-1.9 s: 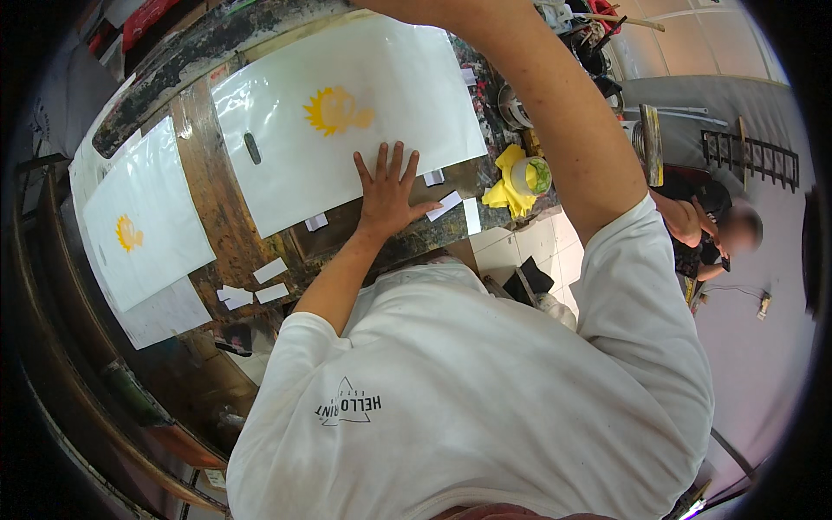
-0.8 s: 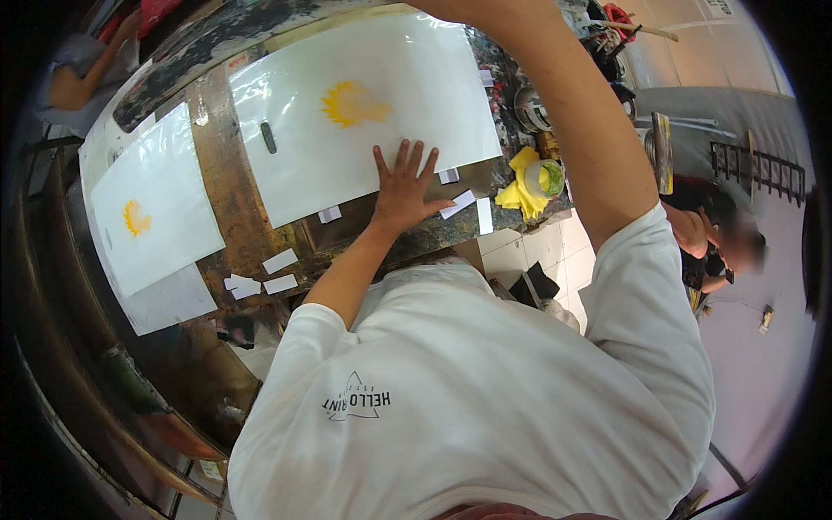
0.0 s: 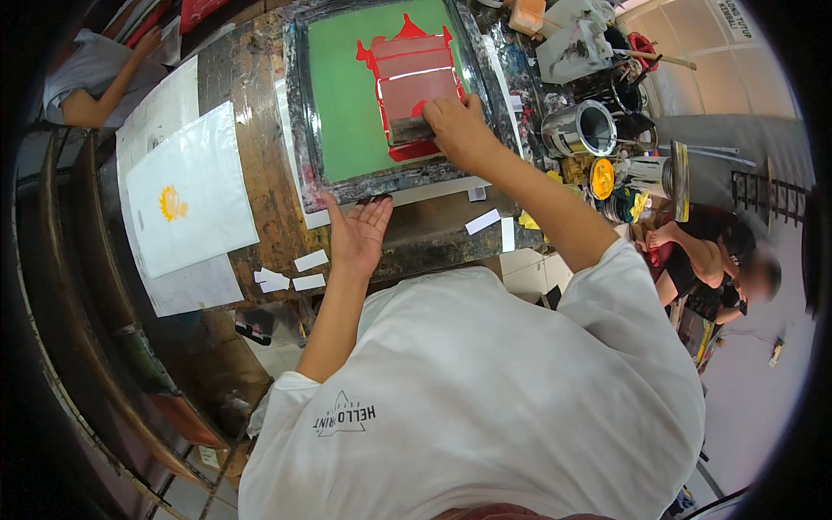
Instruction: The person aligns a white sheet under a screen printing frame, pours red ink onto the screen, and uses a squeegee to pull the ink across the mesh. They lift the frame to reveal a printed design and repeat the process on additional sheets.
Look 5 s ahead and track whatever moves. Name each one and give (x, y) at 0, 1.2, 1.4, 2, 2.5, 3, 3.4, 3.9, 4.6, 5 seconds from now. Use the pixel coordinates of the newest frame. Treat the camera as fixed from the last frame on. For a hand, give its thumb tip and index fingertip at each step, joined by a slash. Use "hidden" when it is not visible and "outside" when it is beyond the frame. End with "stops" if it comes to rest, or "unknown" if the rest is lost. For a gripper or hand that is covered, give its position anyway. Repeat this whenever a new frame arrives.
screen printing frame with green mesh: (390, 94) (386, 90) (389, 85) (369, 33) (310, 8) (310, 24) (322, 12) (319, 21) (326, 12) (313, 16)
squeegee: (419, 129) (403, 77) (418, 137) (400, 18) outside outside outside outside hidden hidden
white plastic bag with yellow print: (403, 194) (403, 194) (403, 194) (403, 132) (338, 112) (183, 179) (119, 48) stops
white plastic bag with yellow print: (190, 194) (190, 194) (190, 194) (190, 194) (190, 194) (190, 194) (187, 213) (217, 180) (383, 107) (395, 126)
left hand: (316, 194)/(363, 199) (319, 177)/(363, 190) (312, 177)/(357, 180) (380, 215)/(331, 191) (287, 163)/(267, 144) (192, 205)/(174, 197) (254, 224)/(237, 208) (279, 191)/(276, 167) (462, 206)/(440, 155) (472, 223)/(456, 175)
right hand: (434, 134)/(428, 115) (419, 87)/(412, 76) (420, 144)/(429, 126) (380, 18)/(431, 4) outside outside outside outside outside outside

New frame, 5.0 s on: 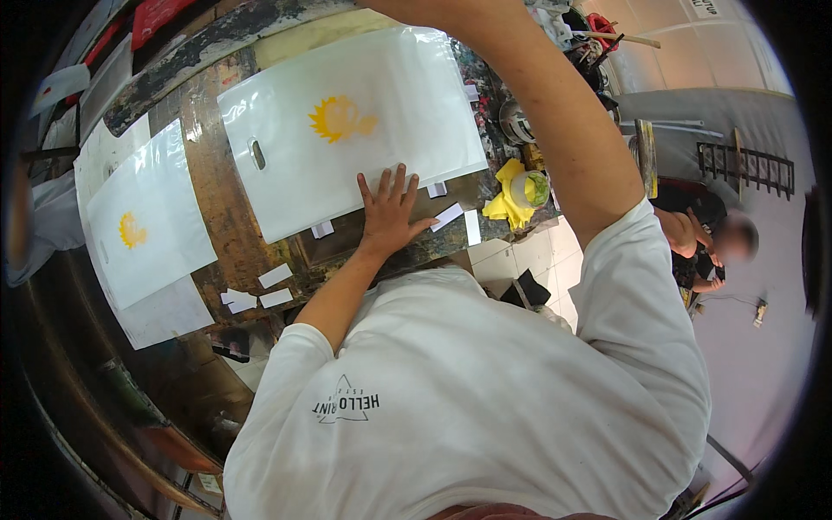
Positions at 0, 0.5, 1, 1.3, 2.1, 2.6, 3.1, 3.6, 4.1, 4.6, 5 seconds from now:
screen printing frame with green mesh: (247, 23) (249, 22) (235, 29) (280, 55) (339, 93) (340, 94) (342, 93) (338, 82) (269, 41) (245, 24) (252, 28)
squeegee: hidden hidden hidden hidden (370, 131) (361, 126) (351, 70) (371, 116) outside outside outside
white plastic bag with yellow print: (348, 130) (355, 130) (356, 132) (354, 131) (367, 194) (367, 194) (367, 194) (367, 194) (347, 138) (230, 162) (127, 225)
left hand: (436, 223)/(415, 176) (433, 224)/(417, 183) (434, 221)/(416, 181) (437, 221)/(425, 183) (276, 201)/(319, 209) (269, 194)/(314, 191) (269, 193)/(319, 200) (244, 201)/(288, 179) (351, 223)/(297, 207) (213, 196)/(191, 186) (167, 237)/(141, 237)
right hand: outside outside outside outside (386, 131)/(377, 120) (378, 114)/(367, 108) (367, 65)/(355, 56) (357, 132)/(384, 96) (331, 5)/outside outside outside

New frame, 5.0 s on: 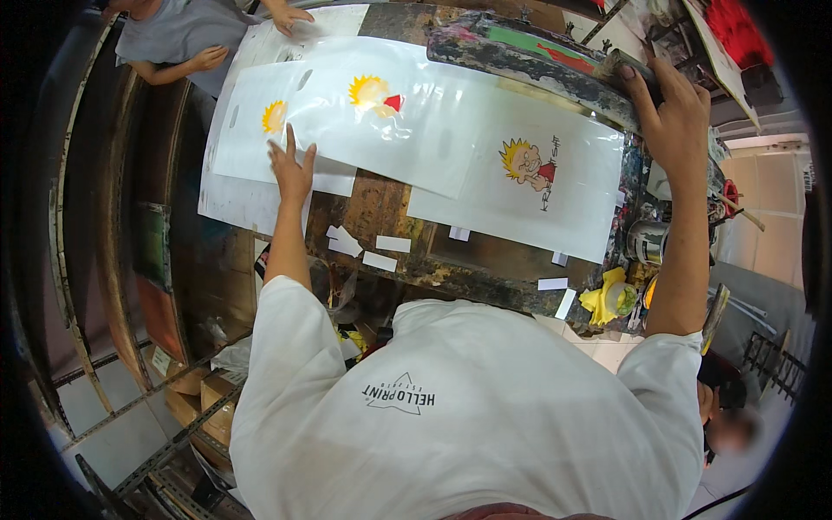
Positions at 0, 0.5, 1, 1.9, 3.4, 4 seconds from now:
screen printing frame with green mesh: (536, 55) (542, 55) (580, 75) (580, 74) (567, 104) (532, 137)
squeegee: (629, 71) (631, 77) (627, 76) hidden (593, 109) (532, 196)
white plastic bag with yellow print: (377, 110) outside outside outside hidden hidden
white plastic bag with yellow print: (266, 134) (284, 129) (394, 133) (533, 174) (561, 201) (561, 201)
left hand: (311, 147)/(286, 130) (333, 177)/(329, 160) (456, 166)/(456, 144) (543, 285)/(548, 231) (477, 154)/(495, 128) (465, 203)/(466, 214)
right hand: (628, 75)/(651, 64) (622, 75)/(649, 80) (628, 71)/(636, 53) (626, 63)/(649, 79) (597, 109)/(623, 107) (549, 201)/(544, 187)

